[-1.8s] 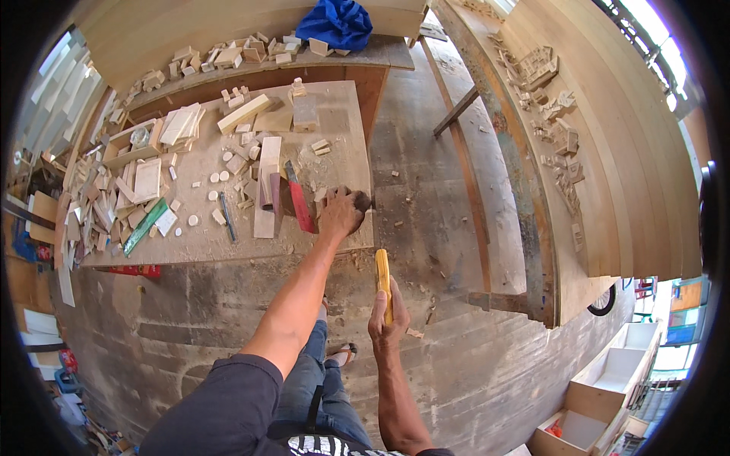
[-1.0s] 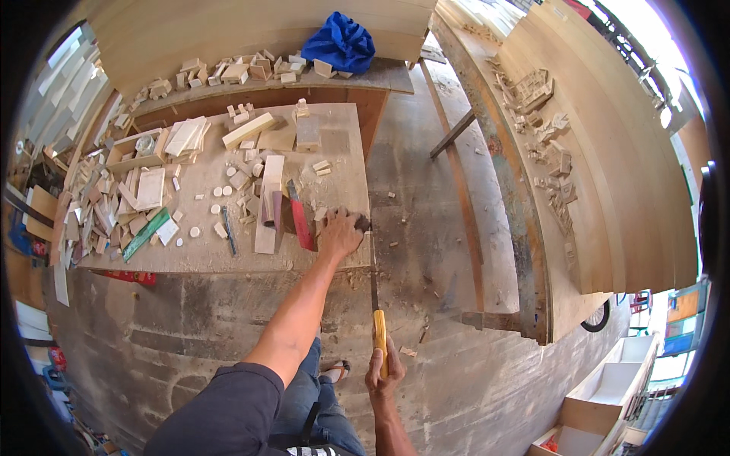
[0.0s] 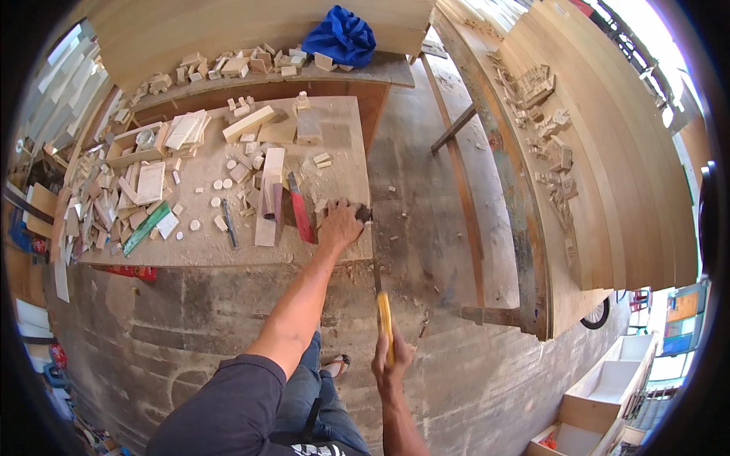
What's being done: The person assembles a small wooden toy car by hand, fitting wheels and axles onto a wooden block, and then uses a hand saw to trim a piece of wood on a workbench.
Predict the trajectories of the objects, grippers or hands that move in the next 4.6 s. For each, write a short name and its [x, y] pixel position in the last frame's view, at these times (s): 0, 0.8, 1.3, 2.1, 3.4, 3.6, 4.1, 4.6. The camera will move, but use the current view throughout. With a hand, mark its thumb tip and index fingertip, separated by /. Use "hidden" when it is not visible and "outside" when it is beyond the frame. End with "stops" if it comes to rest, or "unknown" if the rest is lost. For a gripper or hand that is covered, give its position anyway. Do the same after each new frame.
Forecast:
hand saw with yellow handle: [380, 291] [385, 223] [392, 242] [383, 269] [386, 273] [381, 234] [385, 255] [393, 224]
notched wooden toy car block: [363, 213] [364, 200] [365, 202] [363, 203] [365, 202] [366, 198] [366, 200] [369, 205]
left hand: [360, 220]/[361, 208] [365, 202]/[363, 196] stops
right hand: [383, 328]/[391, 313] [388, 260]/[396, 246] [397, 287]/[407, 268] [383, 313]/[391, 296] [391, 303]/[398, 288] [389, 278]/[394, 265] [391, 293]/[396, 278] [399, 260]/[406, 245]

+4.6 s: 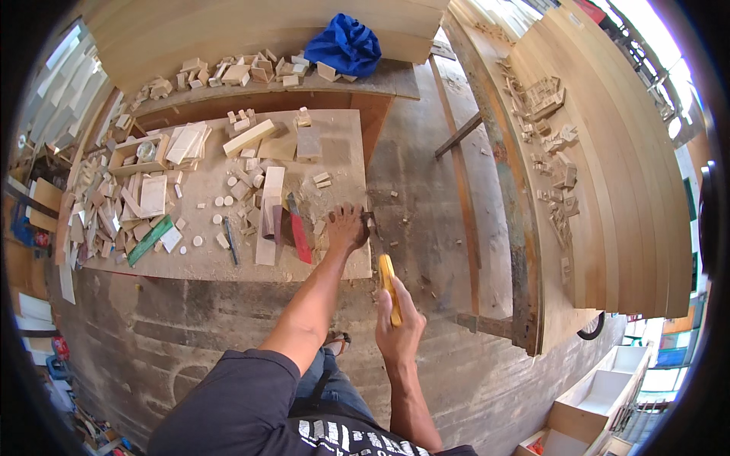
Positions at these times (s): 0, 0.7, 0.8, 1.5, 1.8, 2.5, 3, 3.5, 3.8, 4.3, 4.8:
hand saw with yellow handle: [383, 259] [380, 232] [383, 243] [382, 204] [383, 207] [379, 194] [381, 208] [379, 194] [380, 199] [373, 201] [378, 219]
right hand: [387, 294]/[395, 278] [385, 268]/[395, 255] [385, 265]/[393, 252] [389, 205]/[393, 202] [389, 211]/[394, 207] [383, 198]/[385, 197] [384, 201]/[384, 204] [382, 191]/[383, 197] [386, 204]/[386, 208] [380, 205]/[382, 207] [385, 221]/[384, 222]

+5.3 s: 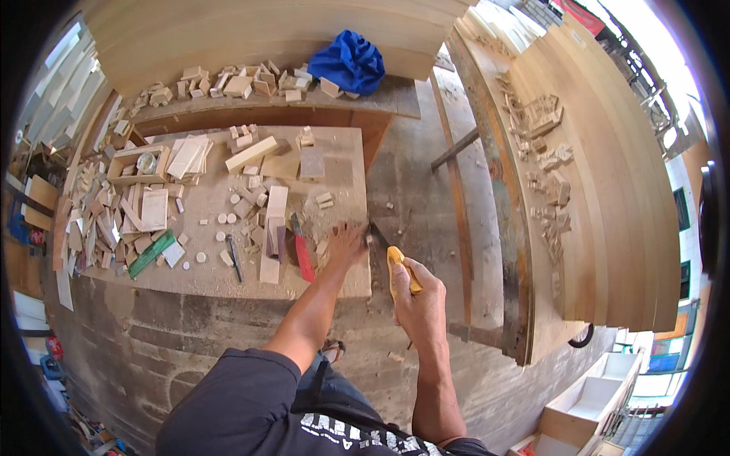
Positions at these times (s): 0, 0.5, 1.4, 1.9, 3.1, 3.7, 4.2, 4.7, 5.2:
hand saw with yellow handle: [392, 253] [395, 256] [386, 223] [401, 240] [386, 217] [390, 229] [392, 247] [381, 237] [386, 225]
right hand: [399, 257]/[398, 252] [401, 258]/[399, 257] [388, 227]/[390, 224] [417, 237]/[423, 233] [393, 216]/[397, 213] [396, 235]/[399, 236] [396, 263]/[403, 254] [385, 260]/[392, 247] [393, 228]/[397, 225]

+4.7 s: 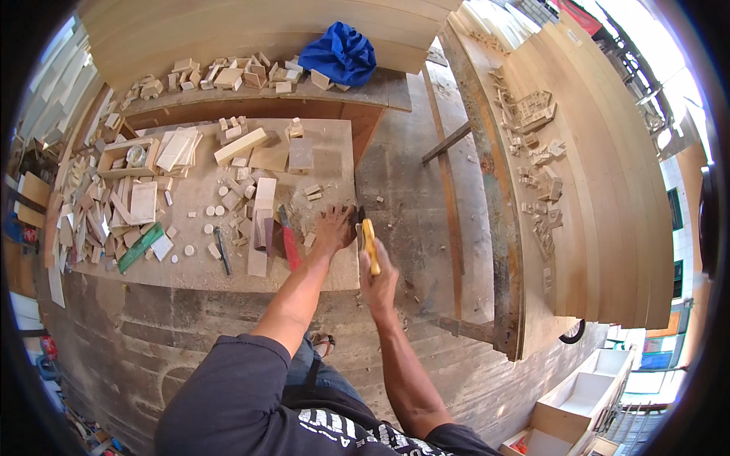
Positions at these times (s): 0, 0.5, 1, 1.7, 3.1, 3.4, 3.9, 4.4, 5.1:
hand saw with yellow handle: [366, 227] [370, 215] [375, 241] [379, 260] [375, 216] [374, 229] [373, 227] [376, 229] [376, 216]
right hand: [370, 250]/[377, 237] [378, 218]/[382, 215] [383, 262]/[389, 254] [382, 279]/[390, 267] [378, 223]/[380, 219] [377, 238]/[380, 233] [380, 231]/[378, 226] [384, 237]/[382, 234] [381, 213]/[380, 212]

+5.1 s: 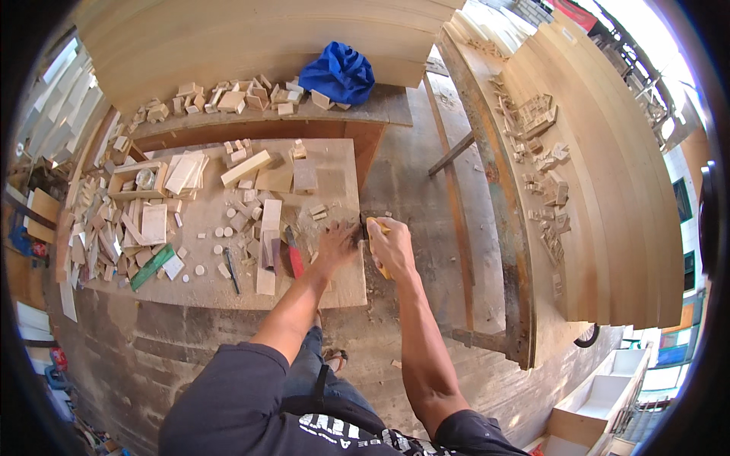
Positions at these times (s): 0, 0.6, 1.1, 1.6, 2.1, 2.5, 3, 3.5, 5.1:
hand saw with yellow handle: [371, 229] [372, 246] [390, 250] [369, 246] [417, 311] [402, 333] [409, 348] [364, 318] [343, 240]
notched wooden toy car block: [354, 241] [348, 245] [346, 240] [345, 241] [350, 258] [357, 293] [339, 338] [265, 319] [215, 260]
left hand: [359, 245]/[356, 225] [348, 249]/[350, 227] [349, 242]/[348, 227] [353, 241]/[349, 228] [347, 268]/[349, 250] [353, 304]/[360, 270] [330, 338]/[324, 311] [237, 308]/[272, 317] [202, 262]/[211, 248]
right hand: [375, 226]/[375, 225] [375, 246]/[374, 244] [401, 265]/[403, 255] [376, 255]/[377, 249] [420, 330]/[420, 323] [407, 350]/[412, 338] [410, 363]/[417, 347] [361, 333]/[376, 313] [338, 276]/[346, 258]

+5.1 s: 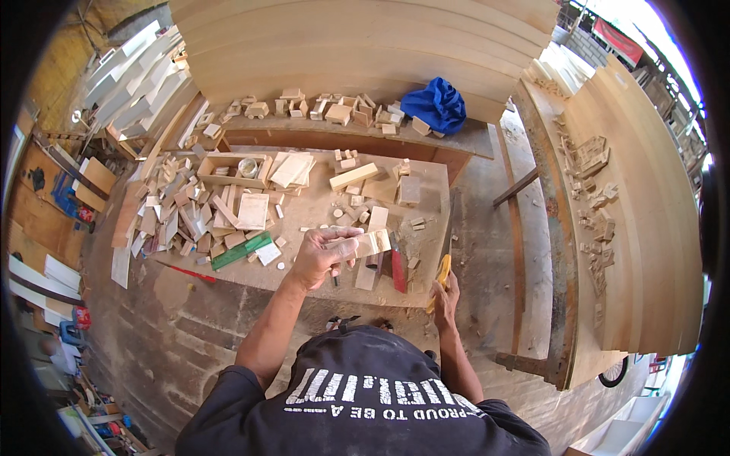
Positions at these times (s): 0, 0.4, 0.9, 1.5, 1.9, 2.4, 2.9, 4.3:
hand saw with yellow handle: [446, 251] [452, 257] [452, 260] [439, 229] [430, 230] stops
notched wooden toy car block: [365, 244] [398, 247] [427, 250] [375, 248] [310, 255] [305, 268] [318, 286] [325, 285]
red utility knife: [398, 266] [398, 266] [398, 266] [398, 266] [398, 266] [390, 254] [339, 298] [317, 299]
left hand: [355, 244]/[361, 234] [390, 253]/[394, 236] [420, 266]/[424, 241] [362, 241]/[369, 237] [308, 252]/[310, 250] [307, 274]/[308, 261] [317, 295]/[321, 280] [326, 286]/[328, 278]
right hand: [436, 281]/[442, 268] [453, 282]/[449, 277] [457, 281]/[450, 283] [428, 260]/[442, 249] [411, 266]/[422, 250] [400, 270]/[410, 261] [352, 306]/[341, 316] [330, 297]/[327, 311]

